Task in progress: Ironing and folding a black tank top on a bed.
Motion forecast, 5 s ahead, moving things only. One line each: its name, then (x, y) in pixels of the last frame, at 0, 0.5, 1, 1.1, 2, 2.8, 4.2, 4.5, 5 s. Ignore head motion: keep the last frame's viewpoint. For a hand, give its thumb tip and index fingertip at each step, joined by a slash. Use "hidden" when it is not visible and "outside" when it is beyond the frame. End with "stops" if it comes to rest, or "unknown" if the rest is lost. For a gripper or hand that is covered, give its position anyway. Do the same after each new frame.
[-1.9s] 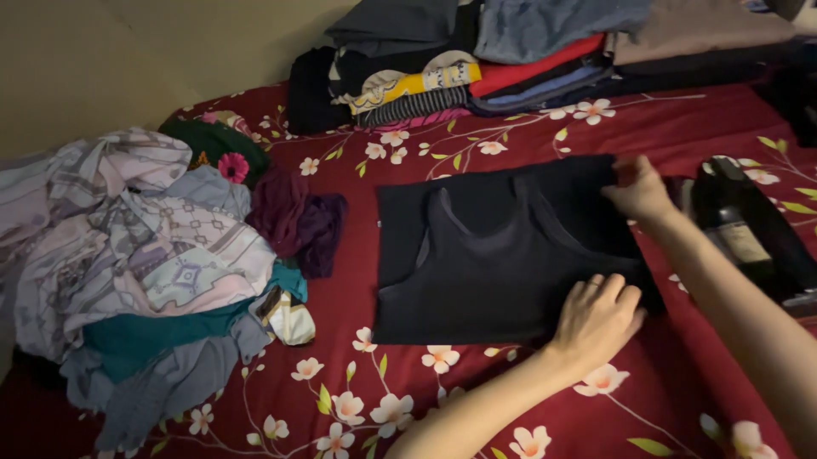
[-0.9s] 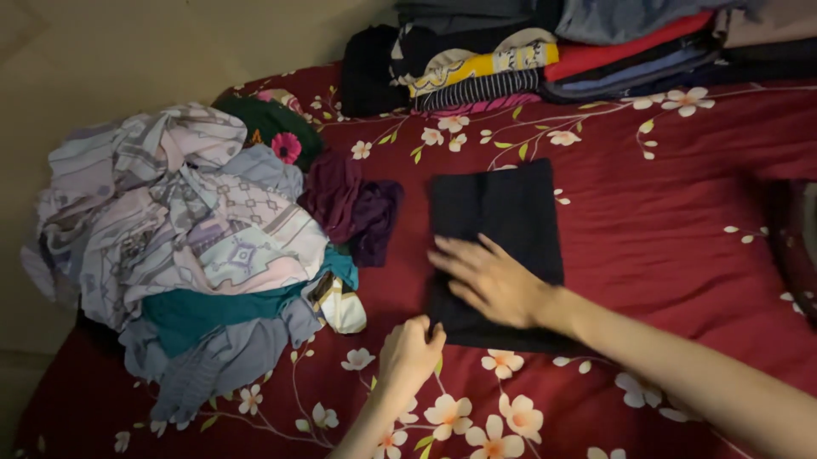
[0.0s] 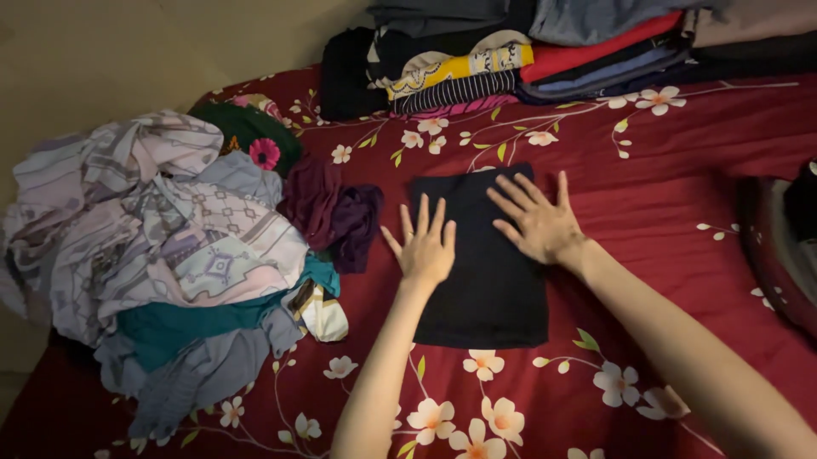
black clothes iron: (789, 249) (794, 245) (799, 241) (761, 238) (502, 228) (463, 230) (478, 266) (476, 235) (505, 259)
left hand: (453, 225)/(439, 199) (420, 264)/(396, 242) (418, 270)/(403, 252) (419, 272)/(404, 254) (446, 283)/(423, 254) (432, 282)/(421, 251) (441, 285)/(422, 255) stops
right hand: (499, 225)/(492, 189) (636, 213)/(639, 151) (763, 189)/(757, 130) (736, 196)/(730, 138) (506, 199)/(511, 158) (458, 202)/(458, 162) (471, 237)/(476, 191) (473, 202)/(476, 162) (501, 225)/(511, 182)

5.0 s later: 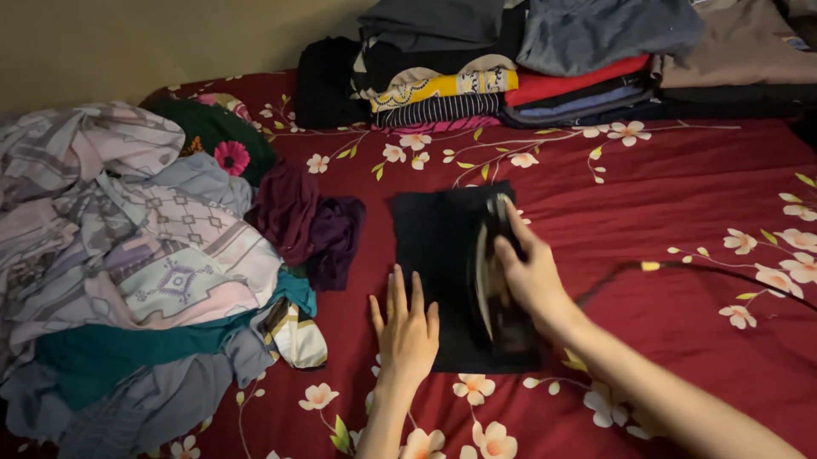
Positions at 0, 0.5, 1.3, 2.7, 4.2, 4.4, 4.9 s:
black tank top: (462, 279) (462, 279) (462, 279) (462, 279) (462, 279) (467, 276) (471, 299)
black clothes iron: (506, 278) (521, 309) (496, 293) (476, 246) (645, 261) stops
left hand: (434, 303)/(413, 274) (431, 304)/(410, 273) (418, 301)/(402, 273) (411, 301)/(393, 277) (408, 300)/(394, 287) (411, 300)/(399, 300) (411, 357)/(426, 347)
right hand: (497, 244)/(505, 203) (509, 275)/(507, 229) (478, 260)/(474, 215) (461, 214)/(467, 175) (610, 248)/(603, 204) (553, 295)/(522, 261) (553, 348)/(511, 329)

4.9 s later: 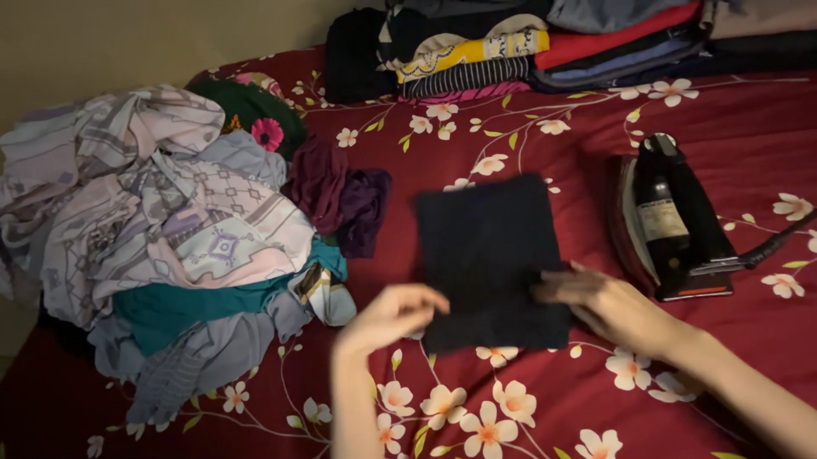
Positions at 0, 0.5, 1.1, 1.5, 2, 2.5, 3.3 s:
black tank top: (492, 265) (493, 259) (489, 252) (486, 264) (483, 264) (497, 263) outside
left hand: (431, 320)/(446, 312) (420, 268)/(425, 283) (441, 276)/(451, 234) (455, 269)/(438, 233) (458, 265)/(423, 234) (453, 262)/(429, 252) (444, 262)/(408, 228)
right hand: (577, 315)/(533, 295) (570, 259)/(563, 251) (552, 269)/(530, 232) (512, 263)/(503, 229) (503, 263)/(508, 212) (511, 310)/(487, 318) outside/(805, 70)

